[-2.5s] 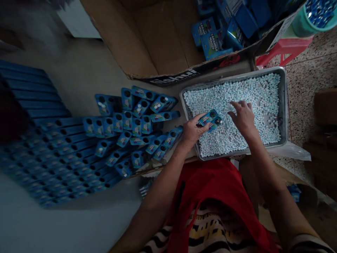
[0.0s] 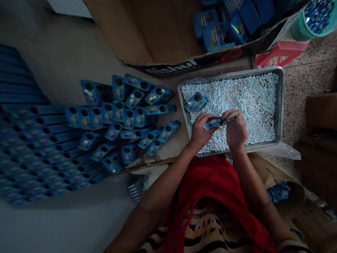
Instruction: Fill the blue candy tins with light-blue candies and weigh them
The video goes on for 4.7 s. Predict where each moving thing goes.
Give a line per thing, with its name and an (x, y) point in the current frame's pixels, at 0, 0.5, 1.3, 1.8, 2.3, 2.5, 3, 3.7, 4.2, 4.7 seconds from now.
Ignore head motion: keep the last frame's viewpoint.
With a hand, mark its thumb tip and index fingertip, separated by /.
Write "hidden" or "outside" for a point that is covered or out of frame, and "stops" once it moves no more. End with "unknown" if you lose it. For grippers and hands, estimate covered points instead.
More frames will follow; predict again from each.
blue candy tin: (195, 103) (195, 103) (168, 115) (163, 119) stops
blue candy tin: (213, 123) (201, 128) (146, 172) (122, 159) hidden hidden hidden (131, 154) stops
blue candy tin: (205, 22) (205, 22) (205, 22) (205, 22) (208, 20) (199, 35) outside (209, 131) (195, 86) (204, 95)
blue candy tin: (214, 37) (214, 37) (214, 37) (214, 37) (214, 38) (215, 43) (170, 17) (212, 138) (196, 96) (205, 104)
left hand: (219, 126)/(217, 117) (205, 130)/(202, 123) (151, 172)/(143, 171) (130, 164)/(122, 162) (205, 30)/(204, 15) (200, 45)/(198, 32) (164, 25)/(156, 7) (218, 145)/(208, 127) (207, 104)/(187, 89) unknown
right hand: (238, 114)/(229, 121) (230, 112)/(229, 115) (175, 119)/(168, 109) (185, 102)/(188, 104) (223, 42)/(220, 32) (225, 46)/(214, 30) (178, 48)/outside (204, 141)/(211, 132) (254, 103)/(261, 93) (238, 110)/(235, 100)

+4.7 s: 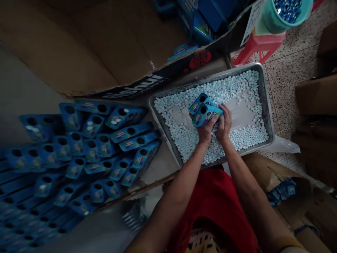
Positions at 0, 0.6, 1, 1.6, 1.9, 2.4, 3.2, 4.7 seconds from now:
blue candy tin: (180, 106) (195, 115) (192, 120) (191, 125) (181, 123) (200, 122) (195, 115) (185, 123)
blue candy tin: (183, 115) (198, 125) (196, 129) (194, 135) (186, 132) (207, 130) (199, 125) (188, 132)
right hand: (222, 115)/(218, 104) (236, 112)/(234, 108) (229, 113)/(219, 112) (216, 123)/(198, 129) (231, 135)/(216, 125) (213, 131)/(217, 123) (227, 103)/(220, 108) (210, 106)/(205, 112)

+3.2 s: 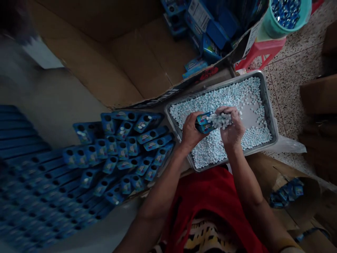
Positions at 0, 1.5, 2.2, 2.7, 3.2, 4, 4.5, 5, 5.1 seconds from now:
blue candy tin: (204, 119) (195, 126) (195, 126) (191, 127) (187, 122) (196, 114) (183, 117) stops
blue candy tin: (207, 127) (198, 134) stops
left hand: (210, 129)/(204, 114) (201, 136)/(191, 123) (203, 137)/(192, 123) (196, 142)/(191, 123) (184, 127)/(182, 120) (194, 120)/(193, 110) (181, 123)/(176, 113) (200, 136)/(196, 130) (199, 137)/(196, 130)
right hand: (232, 109)/(226, 113) (218, 111)/(214, 117) (207, 113)/(200, 123) (215, 130)/(217, 118) (214, 120)/(217, 119) (223, 90)/(216, 107) (226, 99)/(222, 114) (209, 119)/(208, 133) (211, 119)/(208, 136)

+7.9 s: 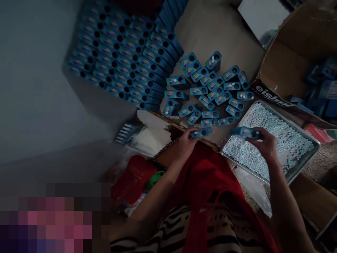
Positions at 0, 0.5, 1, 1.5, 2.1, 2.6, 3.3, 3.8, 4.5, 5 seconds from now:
blue candy tin: (245, 132) (225, 129) stops
blue candy tin: (201, 133) (208, 130) (208, 130) (223, 147) (206, 137) (205, 132) stops
blue candy tin: hidden hidden hidden hidden (313, 78) (313, 78) (302, 82) (306, 106) (267, 121) (268, 143)
blue candy tin: hidden hidden hidden hidden outside (328, 71) outside outside (317, 154) (290, 155)
left hand: (202, 135)/(198, 130) (210, 133)/(204, 128) (205, 137)/(199, 129) (222, 149)/(221, 143) (206, 139)/(200, 135) unknown
right hand: (246, 136)/(251, 130) (239, 136)/(244, 129) (247, 143)/(247, 141) (233, 150)/(227, 148) (275, 126)/(271, 125) (313, 78)/(327, 73) (309, 136)/(334, 132) (303, 138)/(329, 121) (289, 151)/(291, 153) (271, 146)/(268, 148)

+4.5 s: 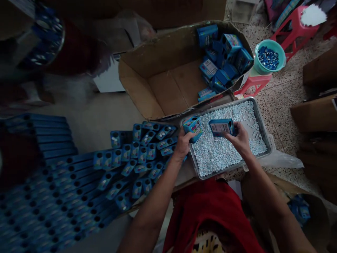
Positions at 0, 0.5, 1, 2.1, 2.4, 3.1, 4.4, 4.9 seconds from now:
blue candy tin: (193, 128) (213, 138) (207, 148) (185, 153) (187, 152) (190, 126) (213, 136) (212, 137)
blue candy tin: (222, 127) (221, 139) (215, 150) (195, 155) (198, 154) (199, 129) (220, 142) (215, 143)
left hand: (195, 133)/(195, 122) (215, 152)/(211, 130) (209, 156)/(209, 148) (199, 154)/(189, 152) (202, 154)/(190, 150) (208, 131)/(190, 124) (219, 145)/(211, 133) (217, 147)/(212, 134)
right hand: (223, 133)/(230, 130) (217, 138)/(220, 139) (213, 157)/(214, 154) (218, 173)/(211, 175) (213, 171)/(212, 173) (247, 134)/(253, 130) (244, 128)/(236, 129) (240, 127)/(229, 128)

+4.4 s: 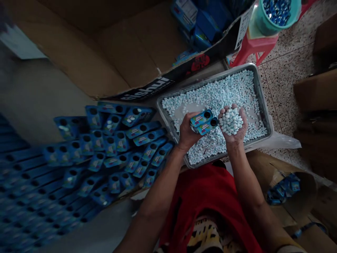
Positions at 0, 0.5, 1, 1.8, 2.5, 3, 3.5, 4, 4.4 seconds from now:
blue candy tin: (201, 118) (200, 120) (196, 123) (199, 94) (198, 110) (194, 114) (195, 118) (176, 115) (179, 122)
blue candy tin: (207, 126) (204, 128) (201, 130) (207, 101) (207, 118) (198, 124) (198, 126) (182, 122) (184, 129)
left hand: (209, 130)/(198, 115) (207, 132)/(200, 116) (202, 130)/(196, 117) (213, 108)/(198, 93) (209, 125)/(194, 107) (207, 130)/(189, 111) (202, 128)/(195, 112) (192, 125)/(172, 111) (192, 131)/(175, 119)
right hand: (240, 106)/(230, 107) (234, 103)/(219, 106) (213, 110)/(197, 119) (230, 86)/(230, 79) (235, 102)/(230, 105) (219, 101)/(212, 106) (213, 98)/(202, 109) (210, 136)/(211, 122) (200, 116)/(201, 107)

